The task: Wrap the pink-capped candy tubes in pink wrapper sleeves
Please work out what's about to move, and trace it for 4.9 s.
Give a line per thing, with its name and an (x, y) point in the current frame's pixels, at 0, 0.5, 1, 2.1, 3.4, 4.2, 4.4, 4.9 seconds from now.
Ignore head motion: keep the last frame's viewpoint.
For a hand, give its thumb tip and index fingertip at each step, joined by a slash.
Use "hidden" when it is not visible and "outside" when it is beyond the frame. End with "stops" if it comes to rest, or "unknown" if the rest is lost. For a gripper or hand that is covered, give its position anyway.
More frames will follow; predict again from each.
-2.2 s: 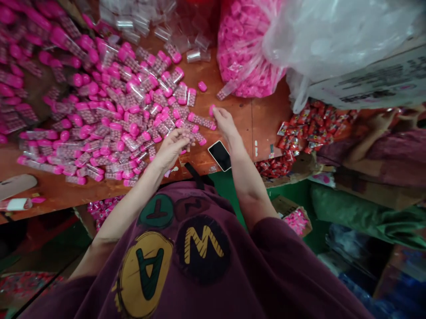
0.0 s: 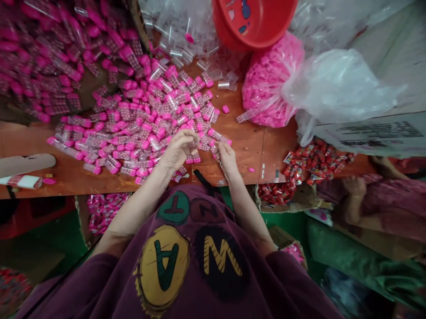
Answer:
left hand: (196, 139)/(194, 138) (206, 143)/(207, 143) (236, 147)/(237, 147) (208, 127)/(210, 127) (187, 132)/(188, 132) (183, 125)/(188, 126) (190, 124)/(191, 127) (194, 122)/(195, 129)

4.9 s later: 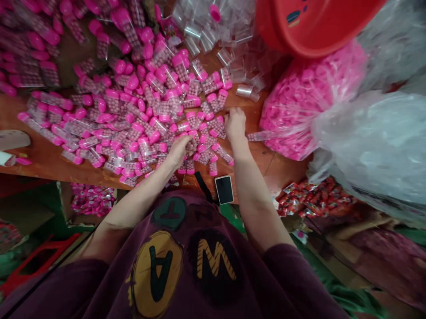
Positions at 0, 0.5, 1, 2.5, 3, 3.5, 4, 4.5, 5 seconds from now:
pink tube cap: (243, 123) (243, 123) (243, 123) (243, 123) (243, 123) (243, 123) (243, 123) (243, 123) (255, 118)
left hand: (193, 133)/(193, 142) (193, 131)/(194, 137) (198, 125)/(196, 136) (185, 145)/(192, 148) (186, 159)/(191, 160) (196, 170)/(198, 168) (182, 189)/(181, 189) (161, 178)/(161, 176) (170, 173)/(171, 170)
right hand: (229, 115)/(225, 113) (193, 139)/(190, 139) (210, 133)/(212, 124) (213, 153)/(212, 155) (212, 150)/(207, 146) (198, 170)/(196, 167) (191, 188)/(189, 180) (203, 164)/(200, 160) (250, 123)/(252, 117)

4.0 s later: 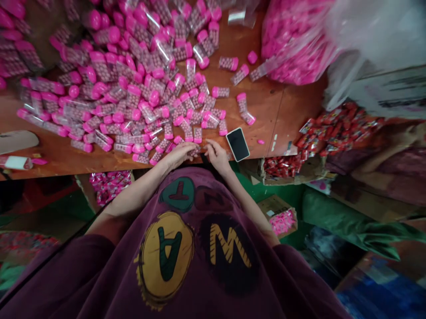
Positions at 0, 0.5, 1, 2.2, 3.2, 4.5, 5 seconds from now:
pink tube cap: (252, 58) (252, 58) (256, 54) (209, 96) (208, 107) (191, 122) (179, 112)
clear candy tube: hidden hidden hidden (201, 106) (205, 121) (193, 133) (181, 124)
left hand: (198, 149)/(198, 150) (175, 138)/(175, 136) (184, 127)/(184, 126) (207, 104)/(208, 99) (204, 111)/(205, 125) (194, 122)/(192, 125) (181, 115)/(181, 115)
right hand: (207, 148)/(203, 143) (213, 121)/(208, 119) (252, 63)/(252, 56) (213, 98)/(210, 89) (187, 134)/(202, 99) (184, 138)/(193, 115) (174, 131)/(182, 110)

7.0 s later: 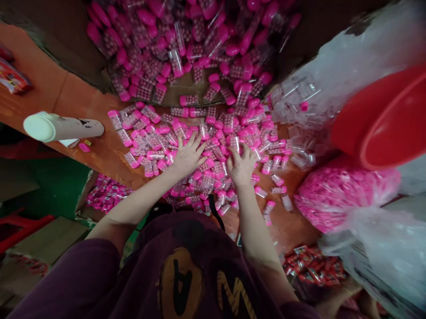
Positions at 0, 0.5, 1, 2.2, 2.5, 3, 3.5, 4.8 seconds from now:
left hand: (208, 157)/(209, 144) (190, 167)/(191, 164) (233, 104)/(235, 99) (235, 137)/(237, 132) (236, 112)/(229, 121) (240, 134)/(241, 128) (213, 92)/(213, 93) (192, 144)/(193, 135)
right hand: (230, 156)/(228, 147) (252, 110)/(266, 101) (220, 142)/(227, 132) (239, 151)/(234, 146) (244, 134)/(242, 127) (262, 107)/(259, 97) (245, 88)/(242, 75) (236, 198)/(241, 188)

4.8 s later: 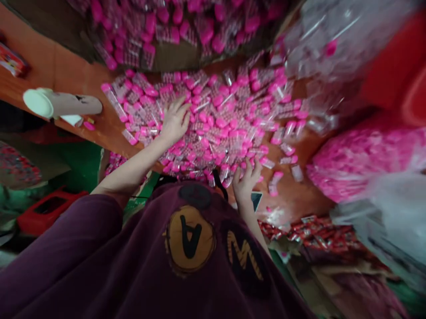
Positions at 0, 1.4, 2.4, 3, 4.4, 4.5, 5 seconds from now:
pink tube cap: (331, 48) (331, 48) (331, 48) (331, 48) (329, 56) (323, 65) (321, 154)
uncapped clear candy tube: (297, 173) (297, 173) (302, 186) (302, 193) stops
left hand: (188, 115)/(190, 107) (211, 182)/(213, 169) (273, 192)/(276, 186) (312, 151)/(317, 137) (327, 60)/(330, 56) (324, 65)/(324, 65) (321, 150)/(316, 153)
right hand: (238, 171)/(244, 161) (275, 197)/(286, 193) (300, 189)/(306, 184) (297, 163)/(302, 156) (297, 162)/(300, 157) (297, 162)/(299, 157) (294, 162)/(297, 157)

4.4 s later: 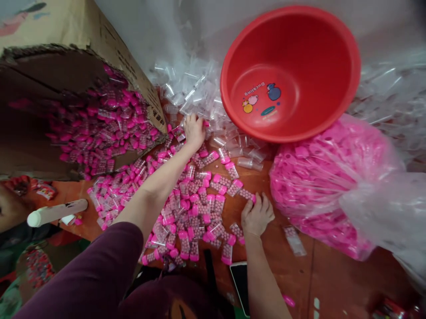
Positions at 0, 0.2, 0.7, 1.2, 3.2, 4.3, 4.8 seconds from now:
pink tube cap: (206, 123) (204, 128) (256, 185) hidden hidden hidden hidden
left hand: (202, 126)/(205, 123) (201, 129)/(203, 129) (251, 182)/(252, 186) (249, 191)/(252, 189) (178, 134)/(176, 127) (173, 137)/(165, 124) (185, 162)/(187, 159)

